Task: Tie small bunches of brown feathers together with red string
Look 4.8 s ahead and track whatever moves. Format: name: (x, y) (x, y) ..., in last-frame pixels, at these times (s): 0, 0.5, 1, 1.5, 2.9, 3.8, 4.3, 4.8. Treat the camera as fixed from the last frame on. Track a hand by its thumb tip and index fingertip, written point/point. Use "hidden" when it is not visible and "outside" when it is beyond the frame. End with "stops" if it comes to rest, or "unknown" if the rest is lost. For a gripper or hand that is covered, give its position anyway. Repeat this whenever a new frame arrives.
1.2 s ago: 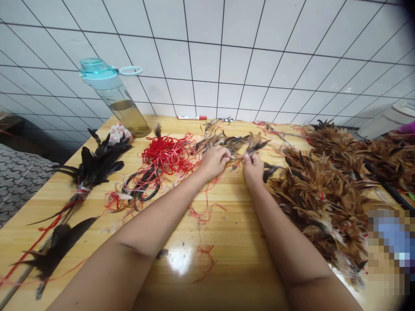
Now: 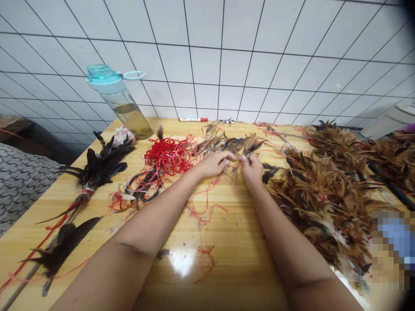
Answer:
small bunch of brown feathers: (250, 146) (251, 146) (246, 146) (239, 148) (250, 147) (241, 148) (246, 147) (247, 147)
left hand: (228, 162)/(236, 159) (231, 174)/(234, 178) (229, 152)/(228, 151) (232, 157)/(230, 156) (224, 161)/(225, 160) (235, 153)/(228, 153) (225, 155)/(228, 154) (225, 161)/(227, 162)
right hand: (243, 157)/(242, 162) (244, 156)/(242, 160) (240, 158)/(240, 164) (234, 160)/(235, 167) (241, 155)/(240, 160) (233, 160)/(233, 165) (239, 157)/(238, 162) (240, 156)/(240, 162)

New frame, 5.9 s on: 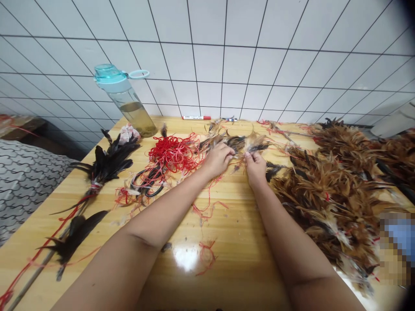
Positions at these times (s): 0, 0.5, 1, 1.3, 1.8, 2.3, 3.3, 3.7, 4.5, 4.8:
left hand: (231, 156)/(235, 155) (234, 156)/(235, 156) (238, 150)/(233, 150) (236, 147)/(231, 148) (236, 147)/(232, 147) (234, 148)/(231, 144) (242, 153)/(237, 152) (243, 153)/(237, 154) (237, 154)/(238, 154) (237, 150)/(235, 151)
right hand: (245, 152)/(243, 156) (247, 152)/(245, 156) (241, 155)/(240, 161) (243, 154)/(242, 159) (238, 156)/(238, 161) (238, 156)/(240, 162) (238, 155)/(240, 161) (239, 156)/(239, 160) (238, 160)/(239, 164) (242, 156)/(244, 162)

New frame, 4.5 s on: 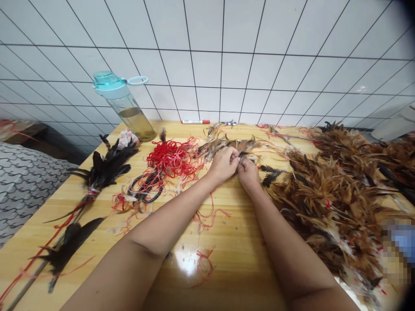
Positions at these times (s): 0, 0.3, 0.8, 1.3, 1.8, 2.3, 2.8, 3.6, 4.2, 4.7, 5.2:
small bunch of brown feathers: (245, 149) (248, 150) (246, 151) (243, 150) (244, 151) (239, 148) (239, 148) (235, 149) (241, 146) (253, 144) (267, 141)
left hand: (236, 158)/(237, 158) (236, 155)/(233, 156) (238, 160)/(235, 159) (238, 163)/(234, 166) (238, 162)/(232, 165) (241, 159)/(231, 162) (240, 162)/(234, 161) (239, 160)/(234, 159) (242, 160)/(239, 156) (252, 157)/(253, 158) (241, 153)/(242, 154)

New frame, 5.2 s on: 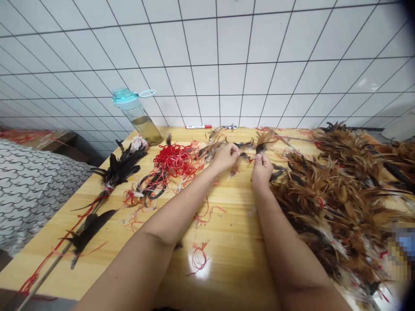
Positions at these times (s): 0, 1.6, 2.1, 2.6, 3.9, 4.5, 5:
small bunch of brown feathers: (262, 143) (243, 148) (251, 148) (247, 147) (239, 149) stops
left hand: (238, 154)/(239, 155) (227, 155)/(228, 151) (229, 163)/(233, 161) (227, 161)/(230, 161) (230, 155)/(231, 157) (231, 156)/(233, 150) (235, 161)/(234, 162)
right hand: (258, 155)/(253, 160) (240, 159)/(238, 164) (246, 156)/(243, 162) (244, 158)/(241, 164) (234, 161)/(238, 169) (233, 160)/(234, 163) (235, 159)/(238, 165)

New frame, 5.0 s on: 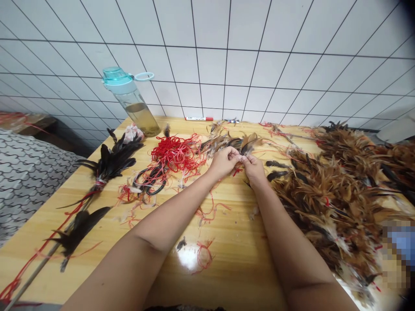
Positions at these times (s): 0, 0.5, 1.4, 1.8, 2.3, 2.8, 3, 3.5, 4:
left hand: (241, 157)/(239, 158) (240, 158)/(238, 156) (234, 160)/(234, 162) (238, 158)/(237, 155) (243, 162)/(239, 158) (239, 156)/(235, 155) (239, 157)/(236, 155) (239, 157)/(236, 154) (234, 151)/(234, 152)

